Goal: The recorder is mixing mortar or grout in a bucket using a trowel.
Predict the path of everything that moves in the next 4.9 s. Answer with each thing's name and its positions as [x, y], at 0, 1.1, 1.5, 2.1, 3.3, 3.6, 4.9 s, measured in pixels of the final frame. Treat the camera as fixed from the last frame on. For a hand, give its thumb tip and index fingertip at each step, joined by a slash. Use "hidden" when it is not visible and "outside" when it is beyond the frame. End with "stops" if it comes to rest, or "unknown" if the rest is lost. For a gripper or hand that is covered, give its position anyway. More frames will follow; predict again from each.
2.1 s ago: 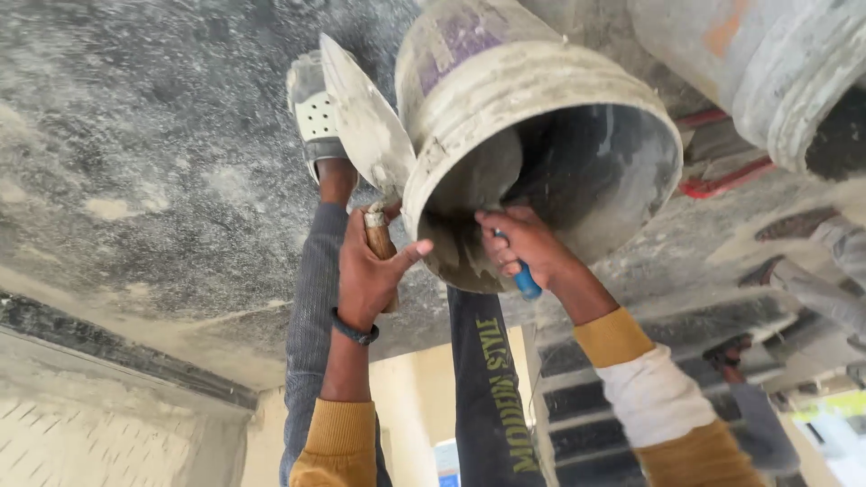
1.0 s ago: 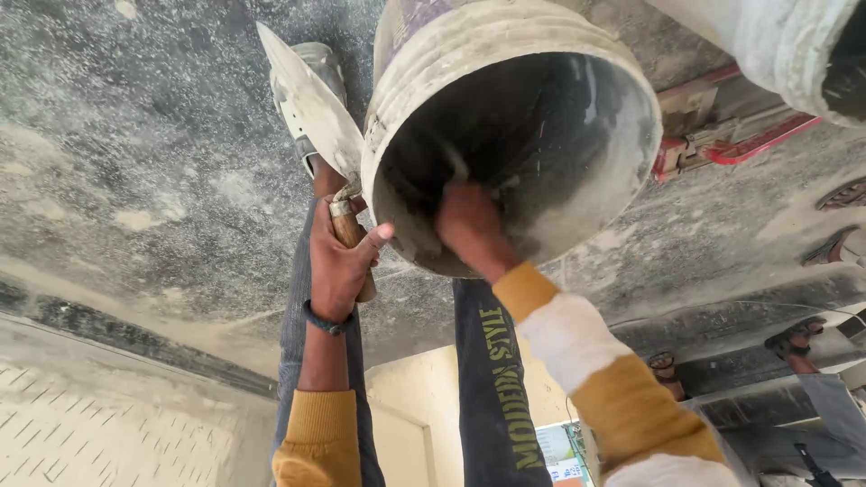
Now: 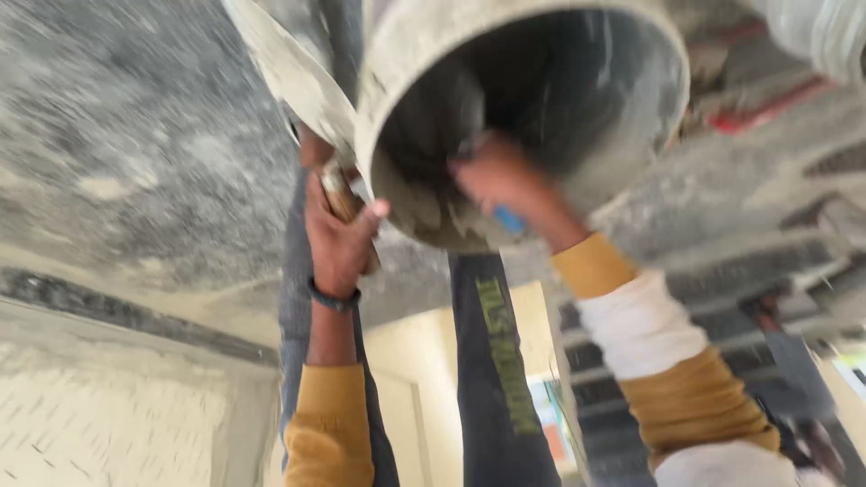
wooden-handled trowel: [309, 95] [323, 106] [316, 105] [321, 98] [322, 102] stops
blue-handled trowel: [467, 138] [496, 114] [542, 101] [505, 103] [506, 136] [505, 143] [507, 153]
white bucket with purple label: [520, 95] [527, 106] [518, 104] [521, 97] [523, 99] [541, 96] [533, 95]
right hand: [464, 161]/[479, 174] [460, 143]/[463, 145] [542, 150]/[543, 143] [496, 145]/[502, 147] [502, 108]/[517, 123] [495, 98]/[500, 96] [498, 121]/[512, 135]

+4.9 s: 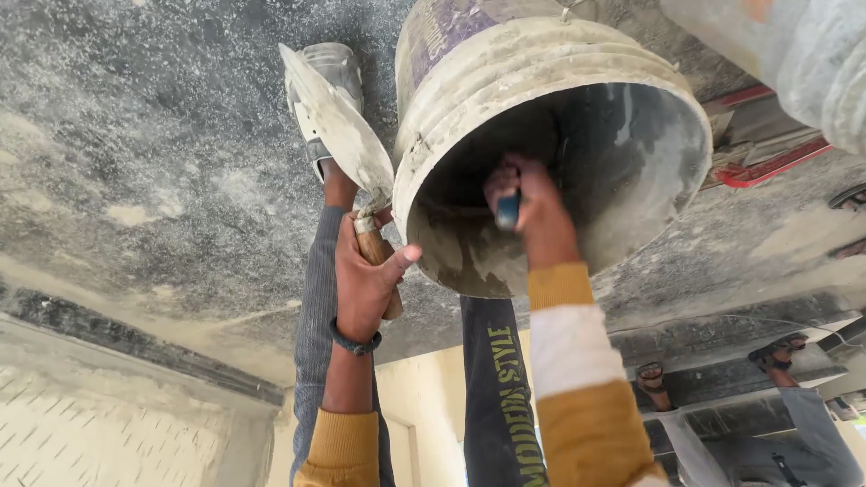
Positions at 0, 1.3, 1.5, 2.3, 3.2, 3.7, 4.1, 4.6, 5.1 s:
wooden-handled trowel: [349, 146] [354, 144] [355, 154] [353, 142] [346, 147] [348, 133] [359, 136] [357, 114] [360, 111]
blue-handled trowel: [514, 183] [544, 163] [531, 167] [487, 170] [557, 153] [570, 142] [506, 157] [543, 159] [491, 153]
left hand: [419, 247]/[385, 212] [422, 253]/[386, 210] [422, 255]/[385, 213] [423, 250]/[387, 225] [415, 253]/[381, 227] [416, 247]/[380, 213] [423, 246]/[383, 206] [431, 232]/[387, 184] [427, 237]/[386, 196]
right hand: [505, 153]/[519, 167] [522, 175]/[521, 183] [515, 128]/[517, 121] [470, 171]/[475, 174] [538, 179]/[550, 185] [554, 189]/[559, 190] [498, 188]/[500, 185] [525, 204]/[544, 215] [475, 180]/[483, 196]

